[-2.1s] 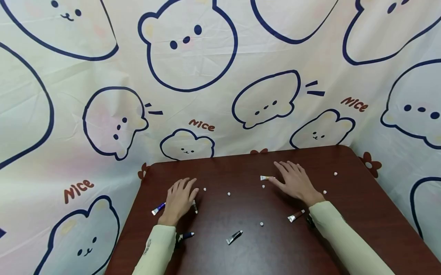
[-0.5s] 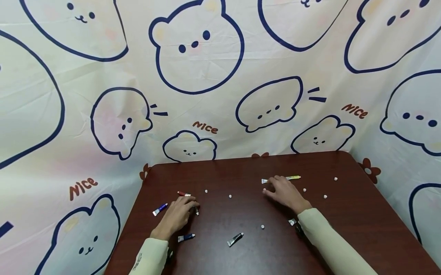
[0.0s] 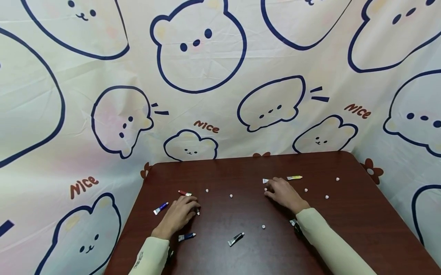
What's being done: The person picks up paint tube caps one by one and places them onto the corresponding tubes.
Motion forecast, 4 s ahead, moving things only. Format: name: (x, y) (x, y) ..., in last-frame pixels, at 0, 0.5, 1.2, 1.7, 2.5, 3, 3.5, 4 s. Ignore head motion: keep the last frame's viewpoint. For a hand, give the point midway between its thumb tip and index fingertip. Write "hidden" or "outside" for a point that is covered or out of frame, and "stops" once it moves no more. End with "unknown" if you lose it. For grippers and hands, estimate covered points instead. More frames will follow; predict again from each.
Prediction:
dark brown paint tube: (197, 210) (198, 211) (199, 211) (203, 208) (215, 203) (224, 201) (231, 201) (239, 203)
small white cap: hidden hidden hidden (270, 189) (270, 191) (268, 194) (267, 195) (264, 198)
left hand: (193, 210) (193, 211) (194, 211) (197, 210) (211, 205) (220, 204) (227, 204) (236, 204)
right hand: (262, 191) (261, 191) (261, 191) (264, 190) (265, 191) (262, 194) (262, 196) (259, 200)

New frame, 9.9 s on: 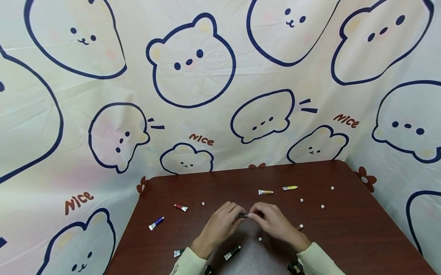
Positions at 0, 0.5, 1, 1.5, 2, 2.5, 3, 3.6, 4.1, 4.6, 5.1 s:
dark brown paint tube: (242, 215) (242, 217) (228, 216) (216, 220) (207, 223) (202, 229) (201, 230) stops
small white cap: (248, 215) (248, 217) (233, 216) (222, 219) (212, 221) (207, 228) stops
small white cap: (260, 239) (260, 239) (260, 239) (260, 239) (260, 239) (260, 239) (259, 239) (259, 235) (260, 234) (261, 226) (262, 215)
left hand: (240, 217) (239, 218) (224, 217) (213, 222) (203, 224) (197, 230) (195, 231) (191, 227) (173, 219) (165, 218) (158, 221)
right hand: (244, 216) (244, 218) (248, 225) (252, 234) (254, 242) (255, 243) (254, 241) (255, 237) (255, 235) (257, 227) (257, 216)

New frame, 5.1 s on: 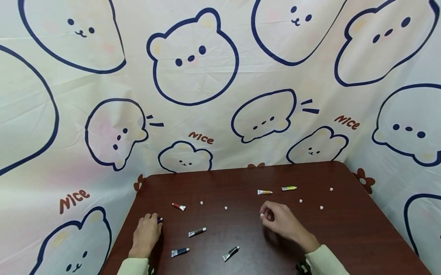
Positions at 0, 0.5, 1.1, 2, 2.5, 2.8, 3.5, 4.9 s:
bright blue paint tube: (159, 220) (158, 221) (166, 214) (192, 205) (208, 204) (216, 206) (230, 208) (240, 210)
small white cap: (262, 215) (264, 208) (264, 204) (261, 201) (257, 202) (255, 203) (250, 206) (243, 208)
left hand: (155, 221) (151, 224) (160, 217) (186, 207) (202, 205) (209, 207) (222, 209) (230, 211)
right hand: (257, 216) (259, 210) (260, 205) (255, 202) (252, 203) (250, 205) (245, 207) (237, 210)

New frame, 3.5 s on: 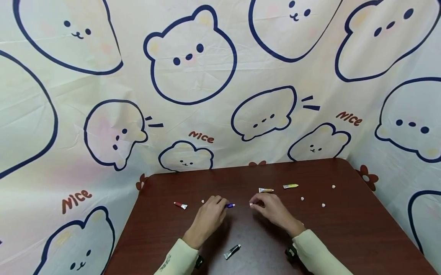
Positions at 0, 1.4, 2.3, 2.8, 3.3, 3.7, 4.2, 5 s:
bright blue paint tube: (229, 206) (238, 208) (239, 208) (239, 208) (239, 208) (240, 209) (241, 209) (244, 210)
left hand: (223, 207) (231, 209) (233, 209) (234, 209) (234, 209) (234, 209) (236, 209) (239, 211)
right hand: (246, 206) (238, 208) (238, 208) (239, 208) (237, 207) (240, 209) (241, 209) (244, 210)

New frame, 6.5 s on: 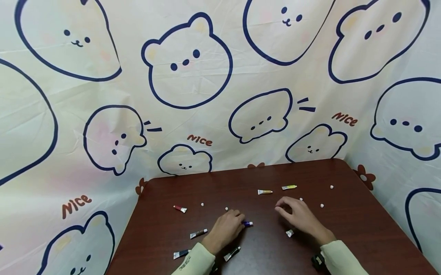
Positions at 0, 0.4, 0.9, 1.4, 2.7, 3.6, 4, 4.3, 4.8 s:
left hand: (239, 223) (240, 225) (241, 223) (244, 216) (258, 197) (266, 193) stops
right hand: (271, 208) (278, 207) (288, 207) (295, 207) (319, 205) (325, 206) (323, 207) (320, 206) (315, 206)

